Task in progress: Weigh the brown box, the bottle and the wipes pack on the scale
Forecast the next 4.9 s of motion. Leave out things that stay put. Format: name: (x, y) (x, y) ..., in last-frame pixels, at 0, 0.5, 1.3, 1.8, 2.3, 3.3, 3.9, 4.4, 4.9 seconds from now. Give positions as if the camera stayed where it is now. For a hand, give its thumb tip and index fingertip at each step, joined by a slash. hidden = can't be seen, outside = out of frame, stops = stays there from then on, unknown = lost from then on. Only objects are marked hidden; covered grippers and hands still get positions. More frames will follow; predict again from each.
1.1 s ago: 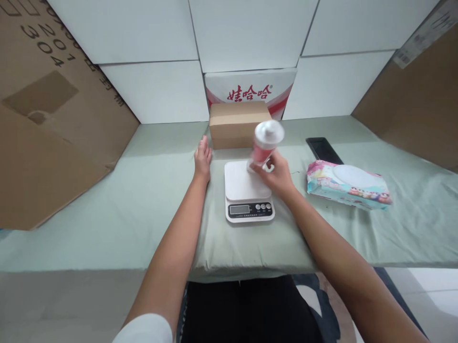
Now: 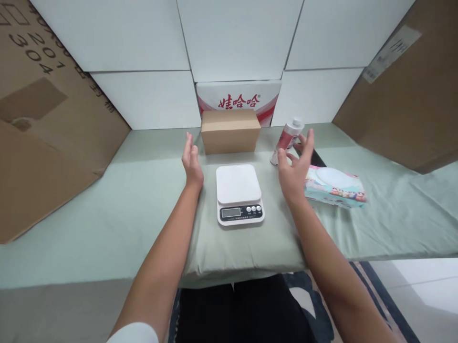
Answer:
colorful wet wipes pack: (335, 187) (335, 188) (240, 171) stops
left hand: (195, 141)/(193, 131) (315, 202)/(311, 158) (230, 195)/(216, 154) (225, 196)/(215, 158) (173, 158)/(165, 174) (182, 171)/(167, 178) (184, 170)/(168, 177) stops

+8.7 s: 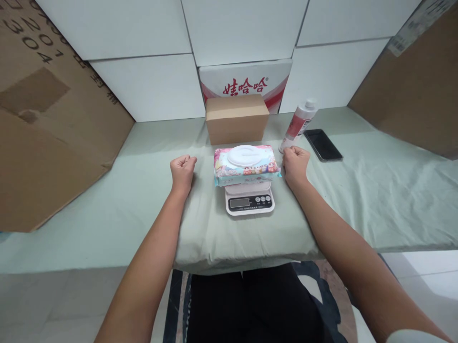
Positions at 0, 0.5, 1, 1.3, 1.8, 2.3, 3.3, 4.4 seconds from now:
white bottle with pink label: (298, 126) (298, 126) (298, 126) (298, 126) (298, 126) (300, 125) (250, 145) (250, 145)
colorful wet wipes pack: (246, 165) (246, 163) (261, 166) (333, 175) (349, 178) stops
left hand: (197, 158)/(183, 169) (228, 186)/(218, 146) (242, 191)/(233, 146) (307, 198)/(318, 157) (314, 178)/(309, 144) (207, 146)/(205, 154) stops
right hand: (282, 148)/(295, 158) (278, 155)/(266, 148) (298, 158)/(287, 143) (372, 171)/(359, 153) (391, 166)/(384, 158) (282, 139)/(292, 131) (240, 170)/(241, 154) (239, 169)/(243, 155)

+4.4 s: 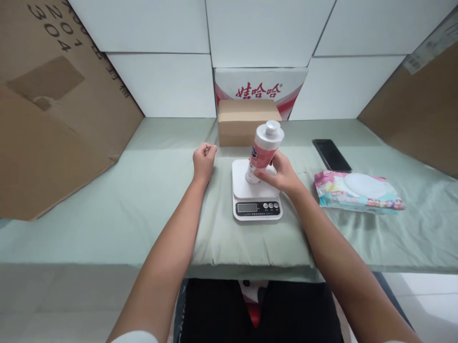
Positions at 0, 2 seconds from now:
small brown cardboard box: (248, 123) (259, 120)
white bottle with pink label: (263, 152) (318, 131)
left hand: (215, 147)/(212, 155) (221, 138)/(216, 126)
right hand: (250, 174)/(254, 160) (279, 141)/(296, 120)

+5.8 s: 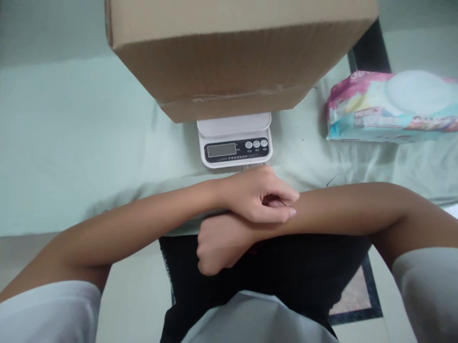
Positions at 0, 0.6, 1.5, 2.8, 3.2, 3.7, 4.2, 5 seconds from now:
small brown cardboard box: (240, 52) (240, 52) (240, 52) outside outside outside stops
right hand: (224, 253)/(230, 248) (210, 259)/(221, 256) (209, 227)/(218, 198) outside outside (328, 2)/outside (283, 1)/outside (221, 68)/(231, 9)

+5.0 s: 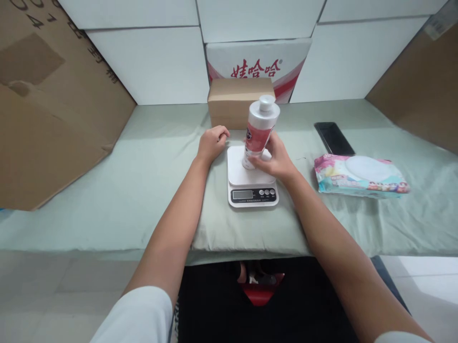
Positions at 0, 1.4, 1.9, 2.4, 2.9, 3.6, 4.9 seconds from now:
white bottle with pink label: (259, 132) (259, 131) (312, 116) (314, 113) (320, 111) stops
colorful wet wipes pack: (361, 175) (361, 175) (361, 175) (361, 175) (361, 175) (345, 164) (254, 155)
left hand: (222, 136)/(229, 139) (217, 134)/(218, 140) (216, 134)/(217, 140) (217, 133)/(217, 140) (235, 123)/(234, 125) (338, 186)/(333, 133) (234, 183)/(223, 133)
right hand: (250, 156)/(254, 132) (248, 152)/(255, 142) (296, 124)/(309, 113) (296, 124)/(309, 112) (379, 162)/(435, 127) (398, 156)/(376, 150) (294, 151)/(288, 129)

